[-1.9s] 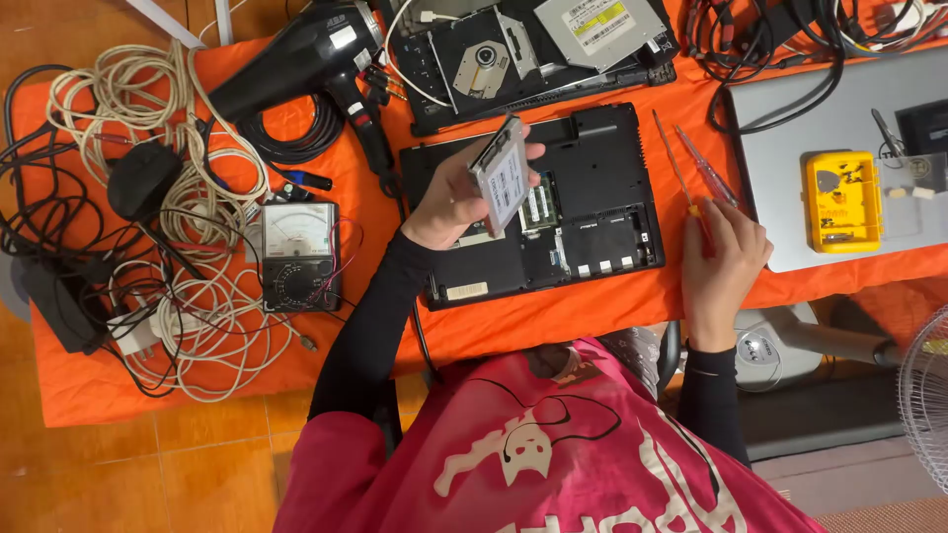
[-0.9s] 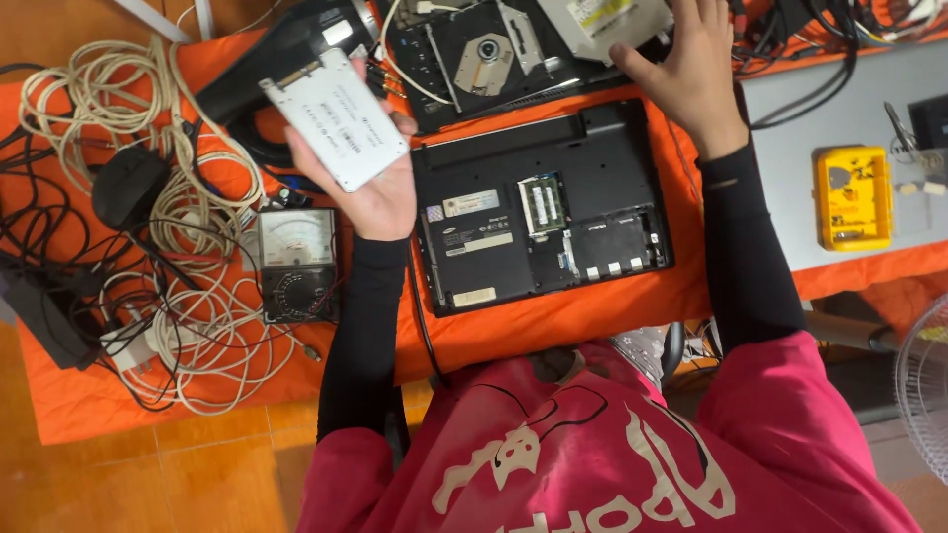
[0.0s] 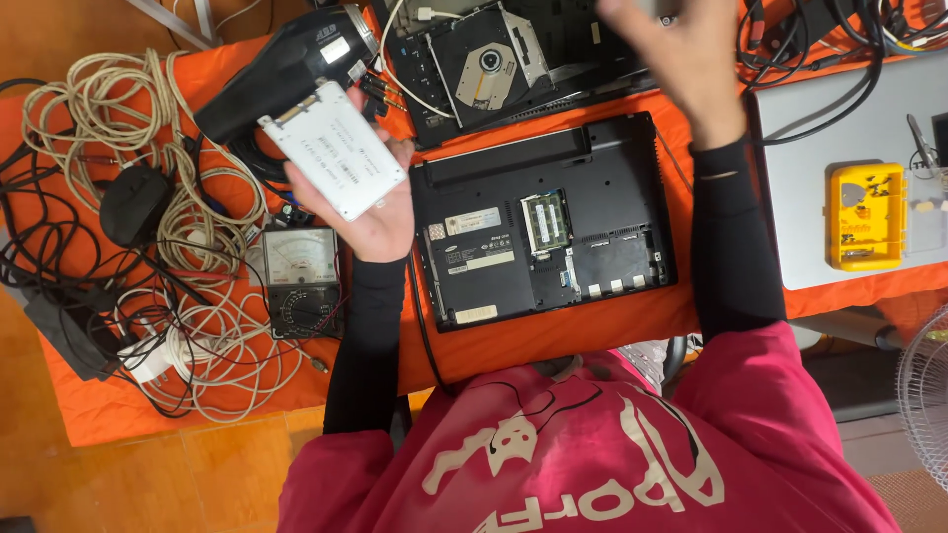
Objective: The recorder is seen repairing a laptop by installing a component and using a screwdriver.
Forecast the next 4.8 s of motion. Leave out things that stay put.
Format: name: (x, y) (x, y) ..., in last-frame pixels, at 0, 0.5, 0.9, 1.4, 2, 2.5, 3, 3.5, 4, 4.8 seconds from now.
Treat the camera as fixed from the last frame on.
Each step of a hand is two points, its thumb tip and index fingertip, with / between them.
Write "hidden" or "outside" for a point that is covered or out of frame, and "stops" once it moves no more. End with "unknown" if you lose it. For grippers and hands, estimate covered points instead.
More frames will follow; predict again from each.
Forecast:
white SSD in metal caddy: (335, 150) (328, 144) (342, 142) (361, 145) (429, 157) (456, 196) (465, 220) (474, 223) (479, 226) (470, 228)
silver optical drive with yellow label: (637, 12) (530, 32) stops
small black drive connector: hidden hidden hidden (693, 24) (651, 1) (549, 54) (507, 109) (471, 171) (473, 175) (462, 179)
left hand: (282, 170)/(318, 96) (277, 165)/(311, 92) (290, 160)/(333, 86) (306, 156)/(350, 91) (377, 163)/(430, 124) (407, 190)/(472, 162) (409, 220)/(494, 189) (425, 205)/(496, 189) (428, 209)/(503, 193) (423, 208)/(492, 186)

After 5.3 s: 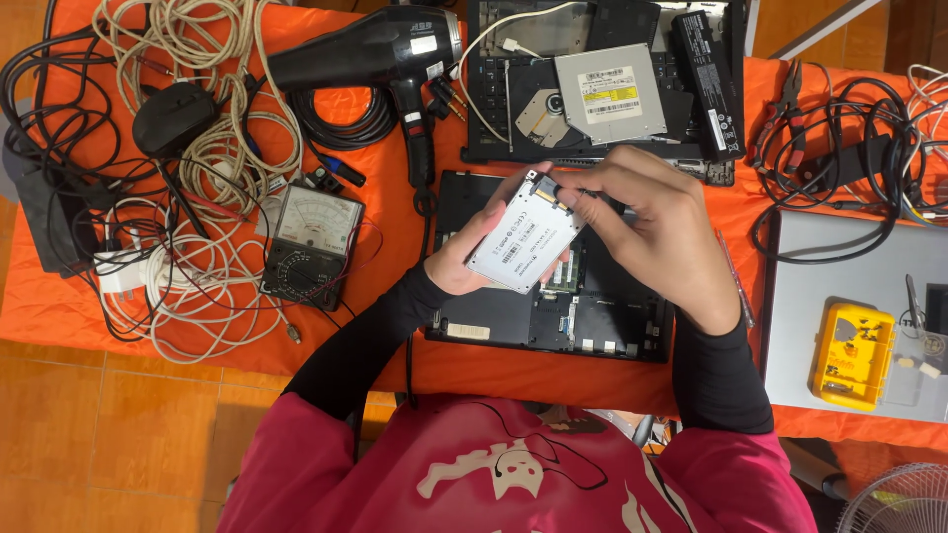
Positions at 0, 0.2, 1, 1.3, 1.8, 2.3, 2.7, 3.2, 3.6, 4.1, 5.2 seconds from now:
white SSD in metal caddy: (523, 237) (524, 238) (521, 202) (528, 213) (529, 219) (531, 212) (533, 215) (537, 220) (532, 219) (533, 190) (597, 195)
small black drive connector: (548, 185) (550, 187) (530, 150) (534, 160) (532, 168) (532, 150) (529, 156) (530, 161) (524, 160) (502, 147) (547, 174)
left hand: (492, 205)/(546, 163) (494, 206)/(548, 161) (486, 185)/(525, 132) (497, 206)/(530, 142) (499, 219)/(528, 147) (505, 207)/(525, 133) (509, 203)/(528, 134) (512, 204)/(538, 136) (508, 206)/(535, 138) (517, 206)/(511, 129) (522, 173)/(539, 175)
right hand: (568, 200)/(562, 177) (569, 200)/(569, 181) (529, 280)/(562, 115) (539, 274)/(552, 123) (545, 264)/(547, 144) (545, 266)/(539, 136) (548, 266)/(541, 140) (547, 273)/(540, 138) (543, 278)/(535, 139) (565, 242)/(566, 183) (622, 216)/(602, 207)

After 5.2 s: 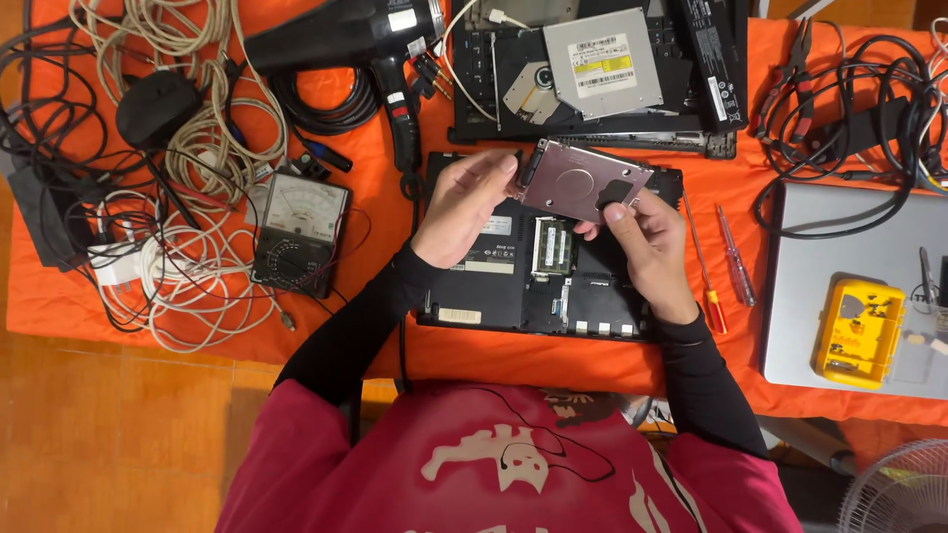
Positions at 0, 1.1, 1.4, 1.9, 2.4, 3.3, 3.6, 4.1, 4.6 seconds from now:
white SSD in metal caddy: (584, 184) (575, 191) (575, 189) (574, 187) (573, 189) (586, 192) (588, 214) (613, 269) (594, 290)
small black drive connector: (530, 164) (525, 177) (523, 177) (524, 175) (523, 179) (541, 181) (556, 211) (579, 257) (556, 283)
left hand: (505, 165)/(523, 165) (510, 175)/(522, 159) (511, 173)/(527, 140) (510, 169)/(522, 134) (510, 174)/(526, 143) (540, 213)/(546, 161) (553, 232)/(560, 168) (532, 312)/(529, 256) (548, 325)/(541, 283)
right hand: (609, 205)/(589, 196) (611, 214)/(589, 204) (611, 213)/(589, 200) (614, 211)/(590, 200) (612, 212)/(588, 199) (618, 233)/(641, 176) (585, 280)/(629, 191) (611, 313)/(631, 251) (600, 333)/(601, 280)

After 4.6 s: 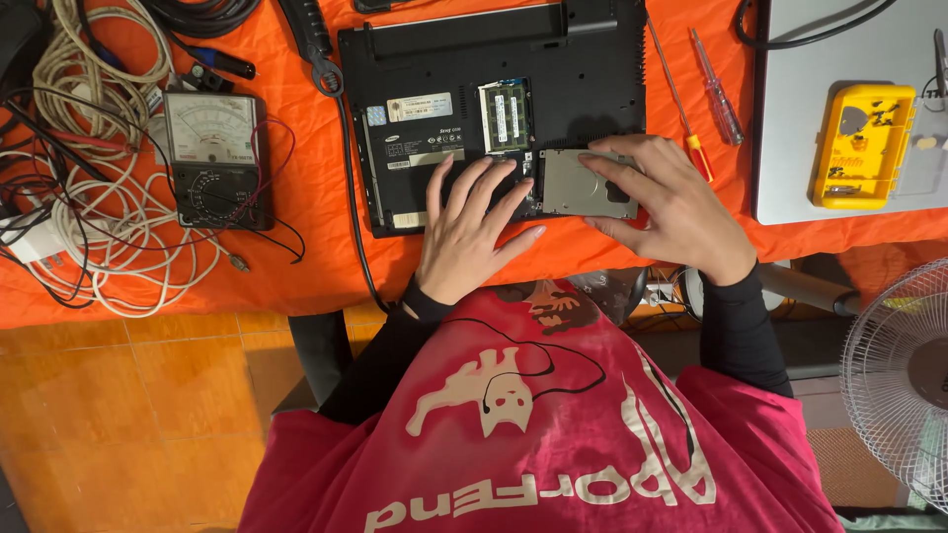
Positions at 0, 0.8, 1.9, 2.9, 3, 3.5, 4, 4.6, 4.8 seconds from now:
small black drive connector: (538, 178) (536, 181) hidden hidden hidden hidden hidden (531, 198) (531, 198)
left hand: (539, 229)/(523, 182) (534, 226)/(525, 189) (560, 242)/(543, 163) (563, 234)/(551, 176) (563, 232)/(556, 178) (555, 247)/(550, 189) (553, 249)/(546, 179) (558, 232)/(532, 157) (559, 233)/(533, 158)
right hand: (597, 224)/(588, 161) (587, 223)/(581, 165) (580, 242)/(581, 180) (636, 213)/(664, 167) (638, 205)/(663, 166) (621, 216)/(635, 172) (615, 216)/(628, 175) (629, 197)/(641, 165) (629, 198)/(648, 163)

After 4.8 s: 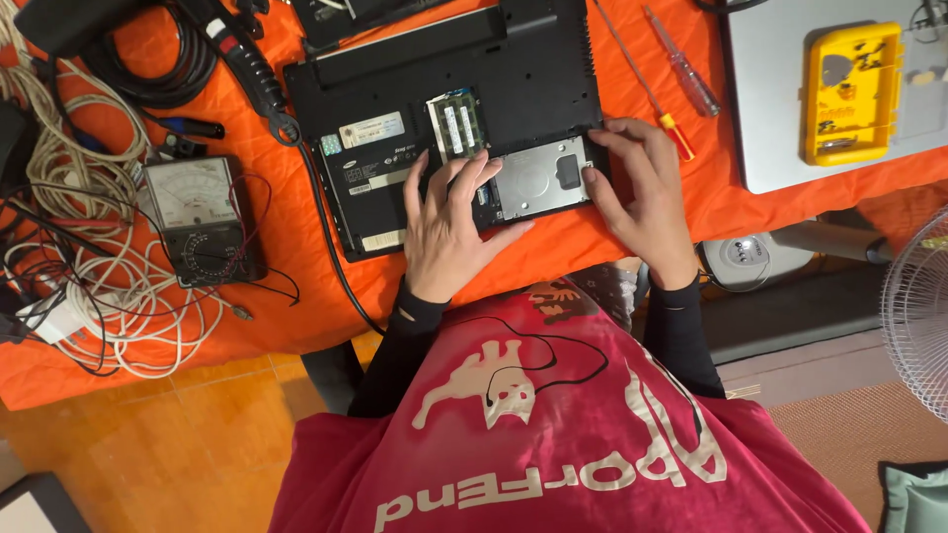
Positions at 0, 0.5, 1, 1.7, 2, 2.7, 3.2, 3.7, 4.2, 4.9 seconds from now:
red multimeter probe: hidden hidden hidden hidden hidden (69, 197) (127, 255) (475, 274) (499, 270) (455, 192)
black multimeter probe: hidden hidden hidden hidden hidden hidden (83, 283) (522, 282) (534, 285) (577, 241)
left hand: (528, 221)/(479, 154) (528, 221)/(480, 164) (532, 229)/(470, 167) (110, 207)/(65, 199) (17, 231)/(7, 222) (67, 183)/(55, 195) (104, 283)/(77, 281) (511, 288)/(509, 264) (518, 291)/(530, 268) (451, 209)/(424, 193)
right hand: (590, 173)/(598, 136) (588, 175)/(599, 135) (585, 177)/(595, 136) (597, 187)/(598, 167) (600, 187)/(602, 164) (609, 179)/(606, 161) (563, 177)/(560, 150) (508, 266)/(499, 238) (526, 267)/(522, 252) (547, 245)/(555, 237)

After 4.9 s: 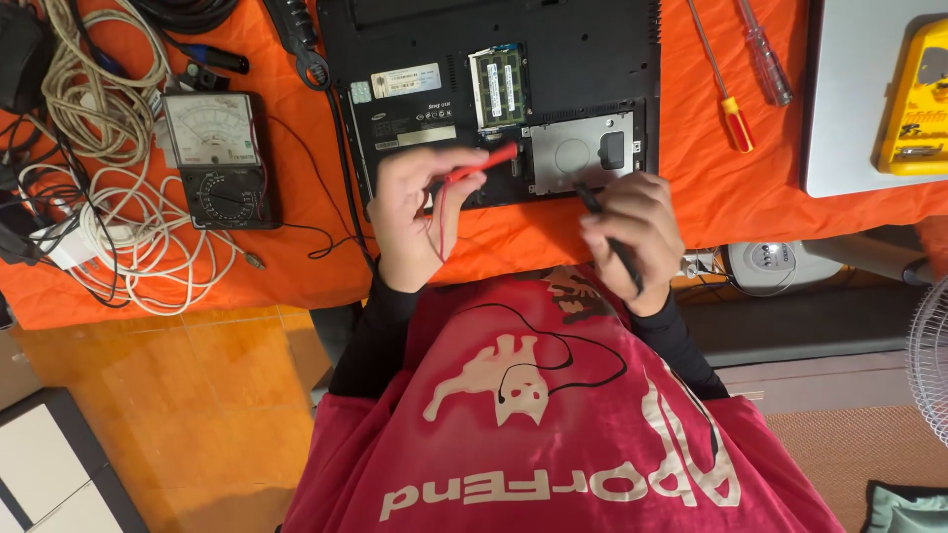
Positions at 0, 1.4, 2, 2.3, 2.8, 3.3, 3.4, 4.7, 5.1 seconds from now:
red multimeter probe: (481, 163) (517, 142) (512, 143) (511, 140) (517, 146) (512, 150) stops
black multimeter probe: (610, 234) (560, 219) (557, 227) (555, 229) (554, 235) (557, 239) stops
left hand: (474, 181)/(447, 160) (515, 146)/(531, 116) (506, 142)/(517, 120) (504, 144)/(517, 120) (507, 152)/(521, 127) stops
right hand: (576, 234)/(586, 226) (531, 218)/(532, 197) (528, 218)/(526, 202) (524, 219)/(525, 203) (526, 220)/(527, 213) (527, 228)/(528, 222) (523, 228)/(526, 222) (527, 216)/(537, 227) (528, 218)/(535, 223)

